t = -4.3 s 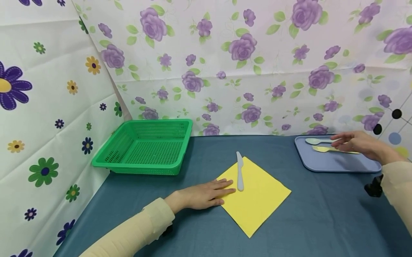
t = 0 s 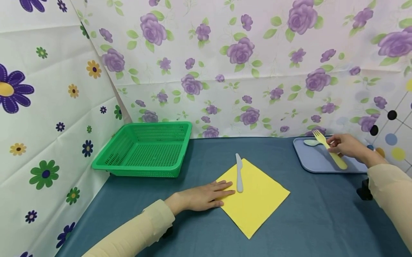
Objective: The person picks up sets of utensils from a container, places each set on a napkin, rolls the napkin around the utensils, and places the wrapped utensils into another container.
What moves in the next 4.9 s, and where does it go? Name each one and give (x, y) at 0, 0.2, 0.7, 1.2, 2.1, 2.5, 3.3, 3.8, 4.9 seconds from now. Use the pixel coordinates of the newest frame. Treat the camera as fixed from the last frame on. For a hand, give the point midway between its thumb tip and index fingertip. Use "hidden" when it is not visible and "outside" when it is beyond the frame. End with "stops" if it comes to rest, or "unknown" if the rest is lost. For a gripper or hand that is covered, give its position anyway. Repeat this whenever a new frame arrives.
yellow plastic fork: (330, 149) (329, 149) (328, 147) (323, 147) (315, 147) (310, 149) (306, 149) (300, 150) (293, 152)
right hand: (322, 146) (322, 146) (321, 145) (316, 144) (307, 143) (303, 144) (298, 145) (292, 146) (285, 148)

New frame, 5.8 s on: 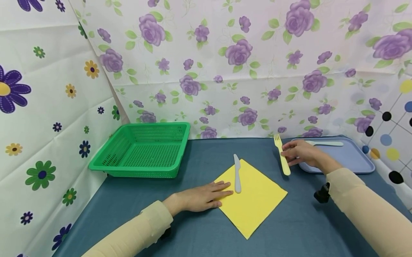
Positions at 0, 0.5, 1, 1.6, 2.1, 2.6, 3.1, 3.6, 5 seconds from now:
yellow plastic fork: (282, 154) (278, 156) (274, 157) (267, 159) (264, 162) (259, 164) (253, 167) (247, 169) (243, 174)
right hand: (275, 151) (271, 153) (268, 154) (261, 156) (258, 159) (253, 161) (248, 163) (243, 165) (239, 170)

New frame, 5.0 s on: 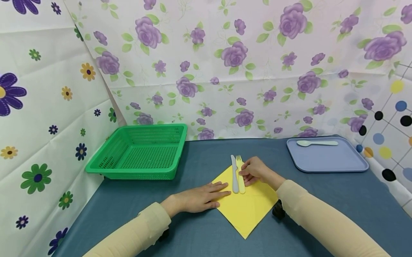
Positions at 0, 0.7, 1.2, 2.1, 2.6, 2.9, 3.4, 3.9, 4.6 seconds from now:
right hand: (236, 170) (238, 170) (248, 162) (277, 152) (294, 150) (300, 147) (309, 145) (311, 142) (312, 140)

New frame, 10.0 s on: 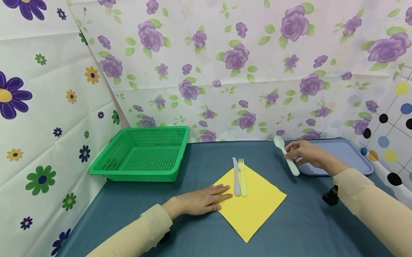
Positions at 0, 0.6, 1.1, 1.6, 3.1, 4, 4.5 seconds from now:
pale green plastic spoon: (286, 155) (278, 159) (272, 164) (263, 168) (249, 177) stops
right hand: (278, 152) (271, 156) (265, 160) (257, 164) (244, 173) stops

